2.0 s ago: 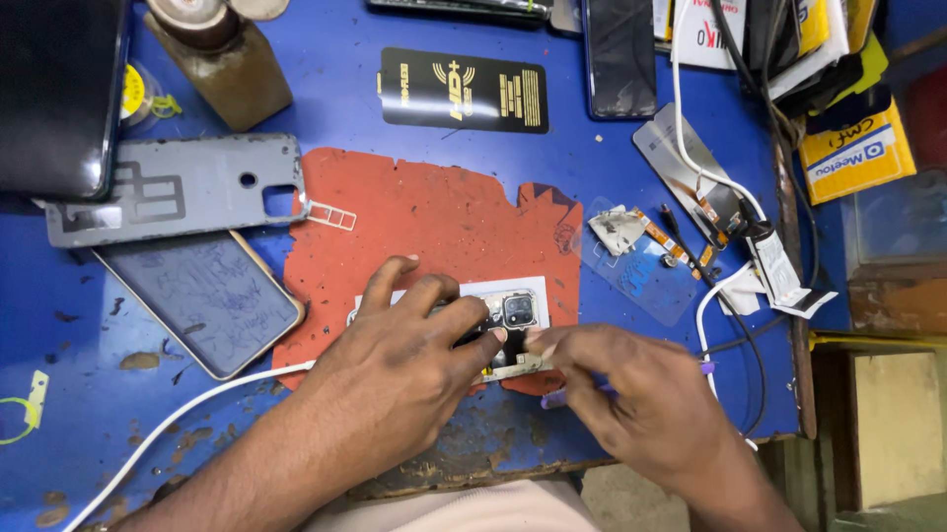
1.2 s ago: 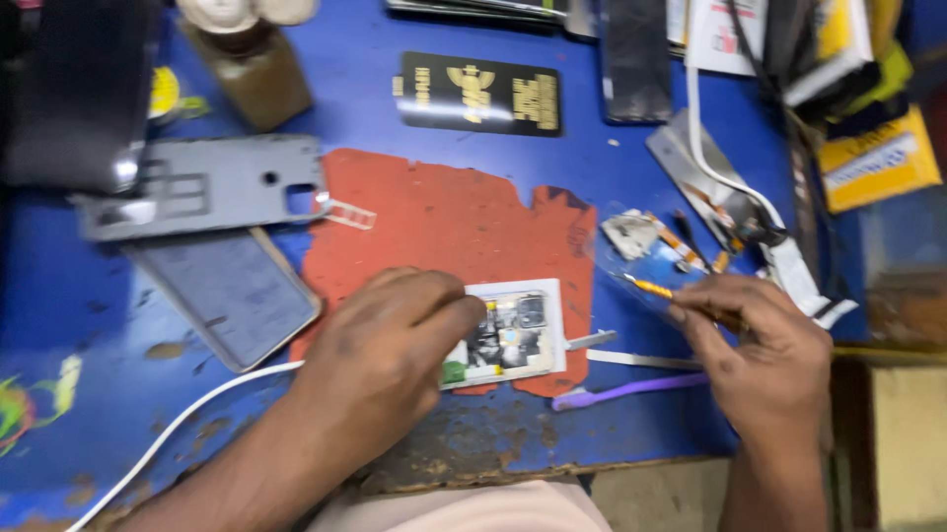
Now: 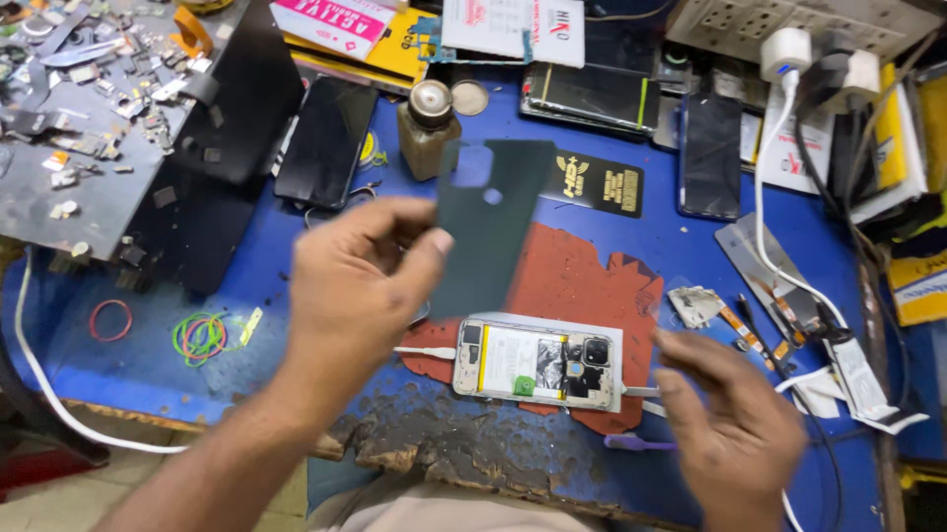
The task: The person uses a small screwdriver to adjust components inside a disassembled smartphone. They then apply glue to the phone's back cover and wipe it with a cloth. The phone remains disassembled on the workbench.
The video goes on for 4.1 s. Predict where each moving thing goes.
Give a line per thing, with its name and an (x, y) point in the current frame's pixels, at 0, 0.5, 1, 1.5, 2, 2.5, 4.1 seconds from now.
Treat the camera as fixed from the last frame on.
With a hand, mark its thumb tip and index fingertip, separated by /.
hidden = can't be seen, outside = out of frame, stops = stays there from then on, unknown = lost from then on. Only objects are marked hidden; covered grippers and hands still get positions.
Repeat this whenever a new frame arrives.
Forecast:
dark phone back cover: (485, 229) (546, 339) (528, 372) (504, 388) (535, 372) (537, 370) (499, 367)
left hand: (439, 243)/(442, 223) (494, 275)/(499, 287) (476, 335)/(471, 341) (431, 369)/(430, 375) (456, 355)/(475, 363) (458, 339)/(480, 358) (432, 382)/(435, 382)
right hand: (661, 370)/(674, 334) (574, 390)/(586, 327) (559, 426)/(573, 360) (507, 458)/(545, 357) (525, 444)/(574, 338) (531, 444)/(566, 348) (516, 406)/(519, 366)

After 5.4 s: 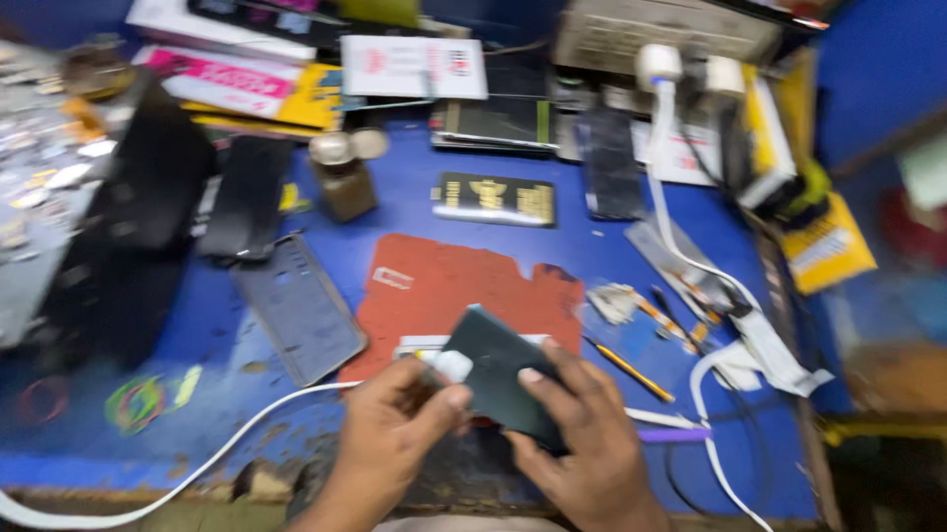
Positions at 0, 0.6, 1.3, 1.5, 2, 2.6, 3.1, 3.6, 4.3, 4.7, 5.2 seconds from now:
left hand: (459, 400)/(455, 393) (459, 346)/(456, 298) (441, 332)/(450, 318) (452, 341)/(443, 347) (426, 334)/(419, 338) (425, 317)/(420, 290) (458, 320)/(461, 318) (448, 318)/(453, 317) (431, 317)/(447, 307) (447, 319)/(454, 321) (443, 319)/(459, 316)
right hand: (515, 437)/(535, 377) (532, 395)/(507, 355) (530, 403)/(524, 359) (527, 415)/(531, 367) (529, 418)/(541, 367) (537, 417)/(538, 362) (531, 427)/(533, 375) (523, 425)/(524, 373) (528, 422)/(531, 370) (520, 422)/(521, 370) (521, 419)/(523, 365)

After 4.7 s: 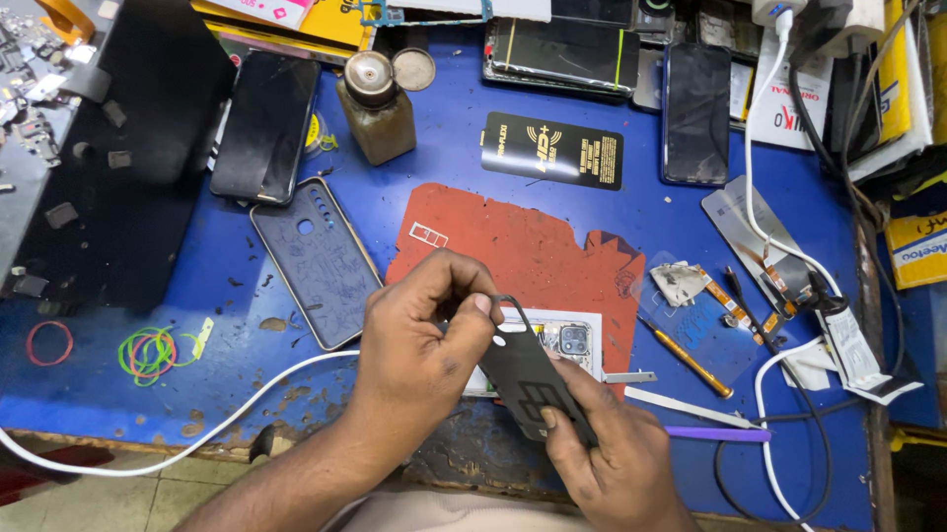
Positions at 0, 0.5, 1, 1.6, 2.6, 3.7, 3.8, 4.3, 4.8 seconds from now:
dark phone back cover: (530, 372) (535, 371) (555, 298) (543, 322) (552, 315) (547, 317) stops
left hand: (480, 299)/(488, 302) (475, 298)/(495, 296) (502, 222)/(519, 221) (491, 263)/(509, 258) (498, 250)/(505, 255) (494, 256)/(502, 262) stops
right hand: (551, 413)/(558, 358) (553, 410)/(561, 352) (565, 323)/(572, 253) (554, 343)/(555, 291) (565, 338)/(568, 290) stops

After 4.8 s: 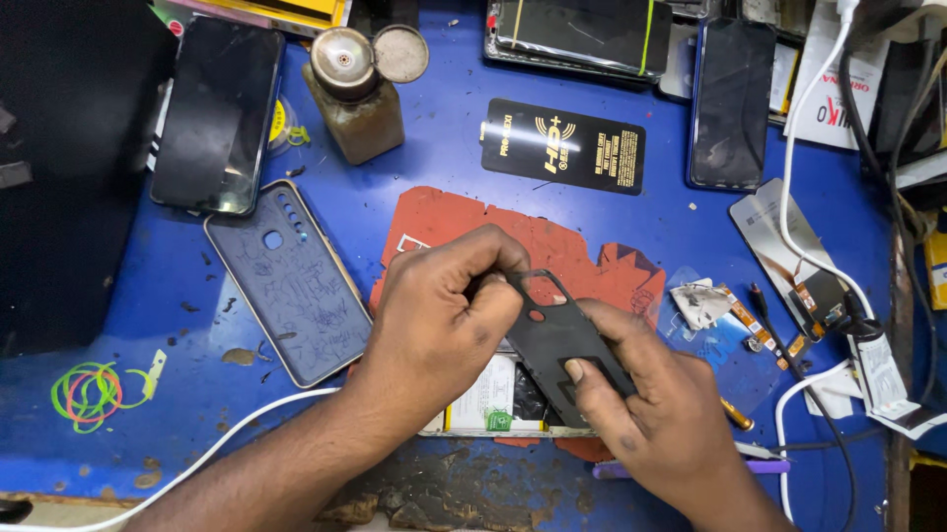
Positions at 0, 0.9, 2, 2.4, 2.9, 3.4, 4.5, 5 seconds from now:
left hand: (501, 282)/(516, 281) (492, 278)/(503, 285) (496, 287)/(514, 282) (506, 270)/(524, 271) (513, 271)/(522, 273) (494, 266)/(526, 266) (496, 287)/(535, 264) (489, 248)/(505, 245)
right hand: (579, 368)/(578, 314) (572, 370)/(573, 315) (575, 366)/(576, 313) (583, 364)/(586, 312) (580, 366)/(580, 313) (590, 368)/(580, 309) (590, 366)/(585, 308) (597, 359)/(596, 298)

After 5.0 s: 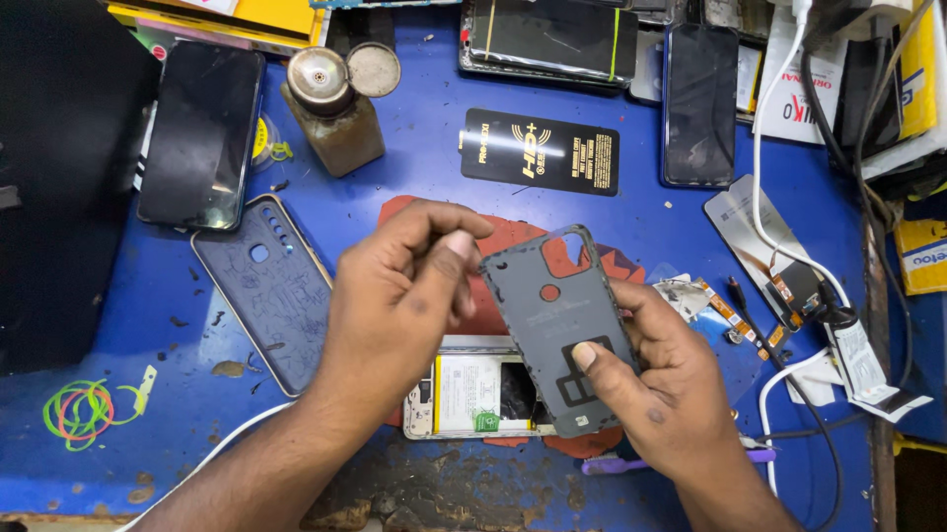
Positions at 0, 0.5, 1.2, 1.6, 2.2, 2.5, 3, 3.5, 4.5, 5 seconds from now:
dark phone back cover: (564, 331) (578, 315) (539, 295) (536, 293) (531, 291) (529, 289) (529, 291) (552, 313) (624, 298) (594, 321)
left hand: (472, 247)/(488, 245) (466, 256)/(485, 225) (509, 283)/(506, 290) (507, 280)/(486, 298) (501, 283)/(485, 296) (500, 281)/(488, 293) (503, 284)/(485, 296) (522, 295)/(499, 306) (537, 311)/(525, 323) (526, 339)/(511, 330)
right hand: (582, 352)/(580, 294) (595, 335)/(602, 275) (772, 245)/(769, 191) outside outside outside outside (808, 174)/(799, 134) (587, 326)/(571, 322) (560, 348)/(550, 342)

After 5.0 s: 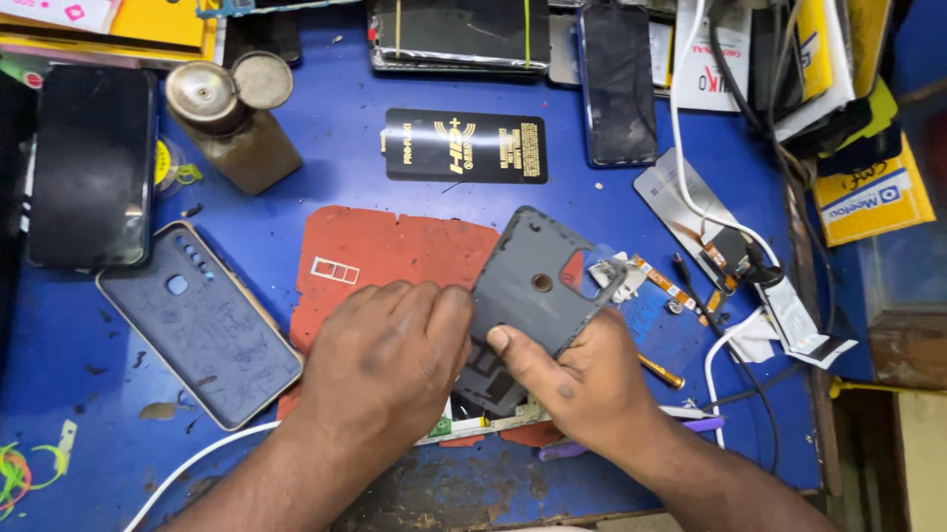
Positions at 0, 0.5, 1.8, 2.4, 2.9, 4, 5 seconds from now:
dark phone back cover: (533, 307) (525, 314) (565, 277) (568, 295) (571, 290) (552, 223) (483, 466)
red glue bottle: hidden hidden hidden hidden hidden outside (414, 462)
left hand: (466, 334)/(449, 327) (469, 341)/(446, 339) (448, 329)/(462, 323) (463, 322)/(447, 322) (446, 321)/(443, 301) outside (422, 509)/(444, 518)
right hand: (503, 337)/(494, 333) (500, 344)/(492, 341) (539, 298)/(529, 282) (510, 328)/(520, 281) (511, 324)/(520, 291) (555, 254)/(547, 222) (521, 461)/(395, 416)

